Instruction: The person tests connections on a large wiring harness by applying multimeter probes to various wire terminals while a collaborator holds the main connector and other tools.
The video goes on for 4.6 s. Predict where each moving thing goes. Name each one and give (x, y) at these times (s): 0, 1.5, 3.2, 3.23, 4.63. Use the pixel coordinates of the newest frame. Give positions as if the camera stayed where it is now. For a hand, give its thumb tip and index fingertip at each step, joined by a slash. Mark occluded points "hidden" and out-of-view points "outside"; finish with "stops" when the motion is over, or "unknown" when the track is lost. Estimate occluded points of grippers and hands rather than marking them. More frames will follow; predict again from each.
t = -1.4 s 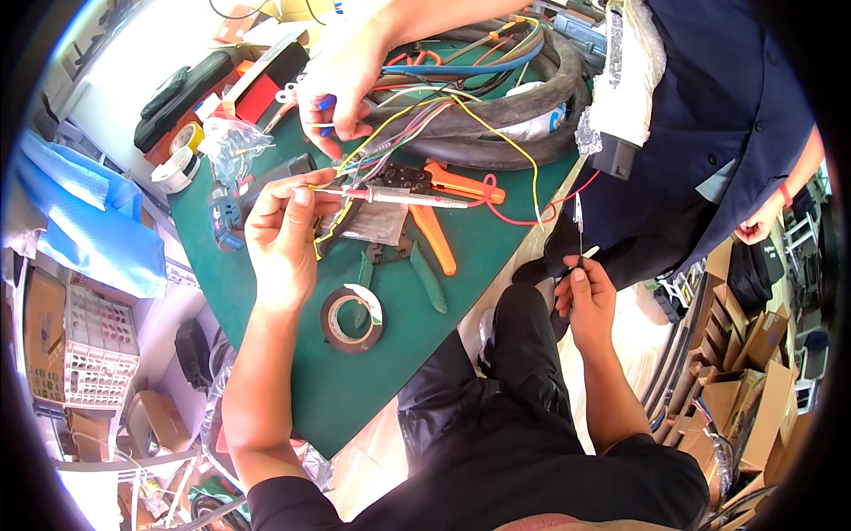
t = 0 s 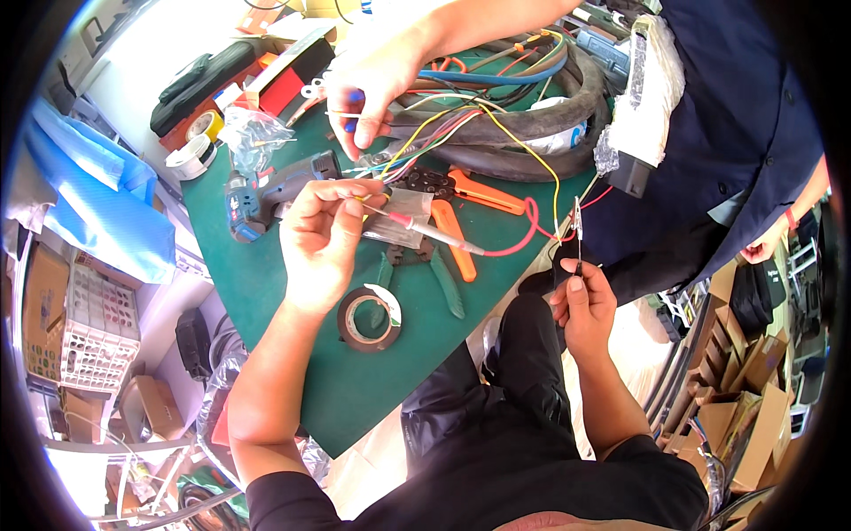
red and white multimeter probe: (425, 230) (404, 230) (458, 263) (458, 264) (461, 216)
black probe with alligator clip: (580, 258) (458, 255) (512, 287) (511, 288) (527, 246)
yellow harness wire: (403, 149) (400, 151) (420, 179) (420, 180) (432, 165)
left hand: (357, 200)/(361, 191) (329, 185)/(341, 177) (417, 235)/(428, 204) (413, 234)/(424, 203) (409, 173)/(423, 161)
right hand: (573, 278)/(564, 265) (446, 269)/(457, 251) (500, 300)/(503, 291) (500, 300)/(502, 291) (508, 265)/(500, 257)

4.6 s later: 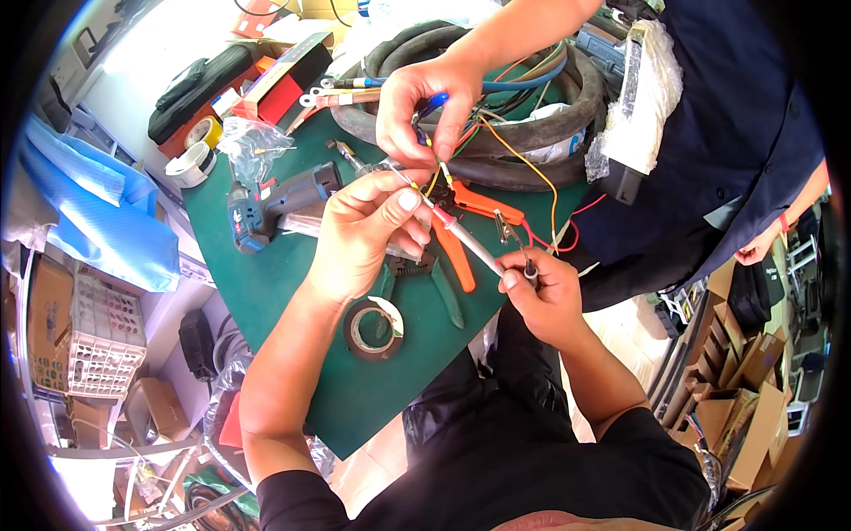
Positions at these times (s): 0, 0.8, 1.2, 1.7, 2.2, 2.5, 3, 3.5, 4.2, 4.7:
black probe with alligator clip: (524, 258) (527, 257) (523, 261) (520, 260) (524, 232) (511, 234) (501, 258) (502, 256) (503, 232) (501, 223)
left hand: (409, 192)/(423, 178) (413, 198)/(423, 200) (414, 207)/(421, 205) (410, 215)/(413, 213) (407, 216)/(405, 214) stops
right hand: (506, 276)/(498, 268) (512, 276)/(503, 268) (509, 276)/(501, 269) (507, 274)/(500, 267) (528, 246)/(517, 219) (507, 239)/(506, 209) (479, 253)/(482, 206) (470, 264)/(476, 234) (484, 232)/(489, 223) (485, 217)/(489, 207)

